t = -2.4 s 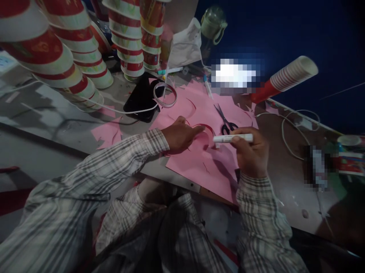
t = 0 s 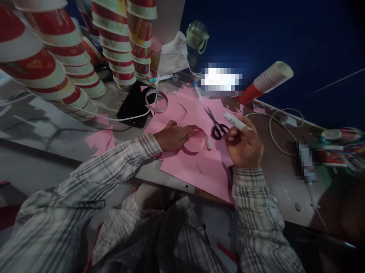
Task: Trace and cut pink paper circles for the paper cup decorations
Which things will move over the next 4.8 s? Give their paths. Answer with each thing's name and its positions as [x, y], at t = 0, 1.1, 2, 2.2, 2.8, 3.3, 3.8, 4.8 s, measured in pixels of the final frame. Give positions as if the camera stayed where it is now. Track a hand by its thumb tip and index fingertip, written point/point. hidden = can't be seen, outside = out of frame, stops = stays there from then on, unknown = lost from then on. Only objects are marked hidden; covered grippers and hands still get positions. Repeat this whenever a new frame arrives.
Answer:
white glue stick: [238, 124] [213, 125] [216, 126] [212, 125] stops
pink paper circle: [194, 142] [193, 137] [193, 138] [192, 139] [195, 139] [202, 139] [217, 135] [244, 133]
left hand: [190, 135]/[197, 128] [181, 133]/[194, 121] [183, 131]/[192, 122] [185, 131]/[193, 122] [186, 135]/[198, 124] [195, 133]/[203, 126] [206, 127]/[217, 122] [277, 69]/[282, 66]
right hand: [245, 126]/[237, 121] [219, 133]/[216, 124] [217, 130]/[217, 126] [206, 136]/[204, 128] [200, 140]/[196, 130] [206, 134]/[202, 131] [223, 128]/[218, 128] [256, 125]/[245, 123]

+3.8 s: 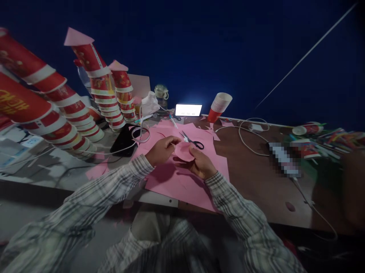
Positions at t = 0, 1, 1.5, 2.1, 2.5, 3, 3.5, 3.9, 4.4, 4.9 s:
pink paper circle: [184, 152] [209, 146] [208, 146] [214, 144] [207, 147] [188, 144] [180, 145] [185, 148] [200, 142] [220, 142]
red paper cup: [224, 99] [226, 98] [226, 99] [225, 82] [162, 152] [166, 159] [167, 157] [160, 150] [164, 142] [193, 120]
left hand: [174, 147]/[181, 142] [217, 99]/[222, 97] [221, 98]/[221, 101] [210, 90]/[214, 89] [155, 159]/[155, 157] [167, 172]/[164, 142] [168, 169]/[167, 148] [160, 158]/[154, 135] [165, 148]/[161, 128] unknown
right hand: [188, 145]/[184, 146] [215, 138]/[207, 139] [214, 137]/[206, 139] [225, 135]/[213, 136] [218, 134]/[207, 134] [200, 130]/[186, 133] [187, 134]/[178, 134] [194, 138]/[182, 137] [211, 134]/[201, 130] [233, 136]/[221, 132]

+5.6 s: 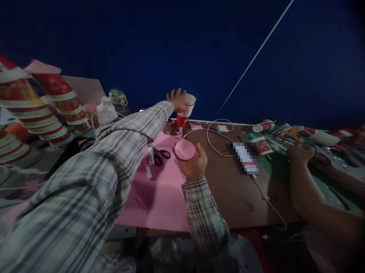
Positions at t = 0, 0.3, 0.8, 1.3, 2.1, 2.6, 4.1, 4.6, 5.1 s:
pink paper circle: [185, 149] [184, 151] [166, 157] [162, 153] [162, 156] [162, 156] [162, 156] hidden hidden
left hand: [187, 108]/[186, 89] [152, 108]/[158, 110] [114, 160]/[121, 159] [129, 163]/[134, 162] [126, 162]/[131, 160] [126, 162]/[131, 159] [128, 164]/[131, 162] [130, 166]/[134, 160] [131, 165]/[132, 157]
right hand: [197, 143]/[188, 140] [196, 144]/[186, 140] [183, 146]/[172, 142] [180, 144]/[168, 142] [180, 147]/[169, 143] [180, 147]/[168, 143] [176, 145]/[165, 146] unknown

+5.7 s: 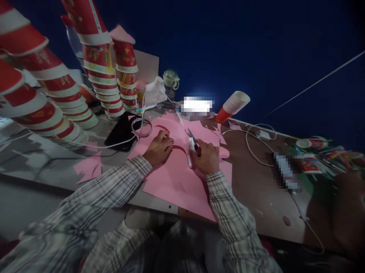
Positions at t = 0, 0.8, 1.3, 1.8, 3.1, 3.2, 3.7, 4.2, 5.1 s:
white glue stick: [192, 145] [198, 138] [181, 146] [180, 147] stops
left hand: [172, 146]/[174, 144] [175, 149]/[172, 150] [182, 148]/[182, 144] [181, 148]/[180, 147] [183, 153]/[182, 150] [183, 152]/[182, 150] [183, 153]/[182, 150] [182, 154]/[182, 151] [183, 155]/[181, 154]
right hand: [190, 149]/[195, 141] [204, 143]/[202, 142] [188, 150]/[185, 150] [182, 155]/[181, 158] [179, 157]/[182, 161] [179, 158]/[182, 160] [180, 157]/[184, 157] stops

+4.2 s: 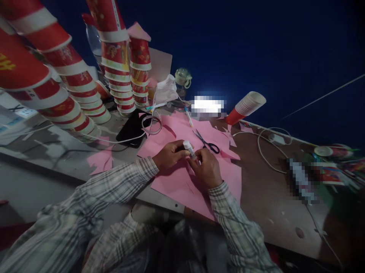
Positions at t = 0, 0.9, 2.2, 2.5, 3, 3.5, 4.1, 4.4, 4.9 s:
white glue stick: [189, 149] [188, 149] [189, 150] [186, 146] [181, 142] [182, 143] [181, 142] [187, 149] [225, 143]
pink paper circle: [230, 155] [230, 155] [230, 155] [230, 155] [230, 156] [236, 136] [221, 127] stops
left hand: [192, 153]/[191, 150] [192, 154]/[190, 153] [191, 155]/[186, 153] [190, 150]/[188, 149] [187, 147]/[185, 144] [187, 148]/[185, 145] [188, 149]/[186, 146] [191, 152]/[191, 148] [188, 156]/[194, 147]
right hand: [189, 158]/[193, 157] [188, 156]/[193, 156] [186, 155]/[191, 158] [210, 149]/[208, 145] [230, 159]/[229, 156] [237, 140]/[236, 141] [227, 135]/[230, 128] [193, 159]/[194, 146] [222, 148]/[222, 144]

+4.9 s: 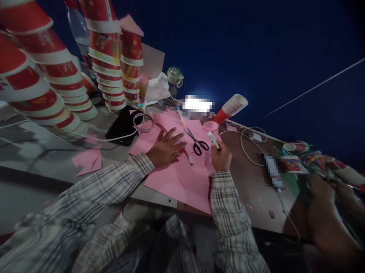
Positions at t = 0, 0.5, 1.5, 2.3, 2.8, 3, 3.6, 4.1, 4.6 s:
white glue stick: [214, 140] [216, 143] [240, 140] stops
black-handled scissors: [196, 143] [196, 143] [196, 144] [205, 143] stops
thin white pen: [190, 159] [190, 159] [190, 159] [190, 159] [190, 159] [190, 159] [185, 156] [234, 145] [203, 147]
left hand: [181, 153]/[186, 144] [181, 161]/[182, 150] [182, 163]/[176, 154] [180, 167]/[176, 152] [174, 152]/[173, 150] [178, 160]/[173, 147] [172, 139]/[173, 138] [180, 165]/[184, 164] [175, 146]/[176, 141]
right hand: [211, 145]/[211, 141] [216, 147]/[216, 143] [199, 148]/[198, 144] [205, 144]/[207, 138] [210, 144]/[215, 137] [209, 145]/[213, 137] [180, 159]/[182, 147] [235, 144]/[233, 138] [196, 152]/[203, 142]

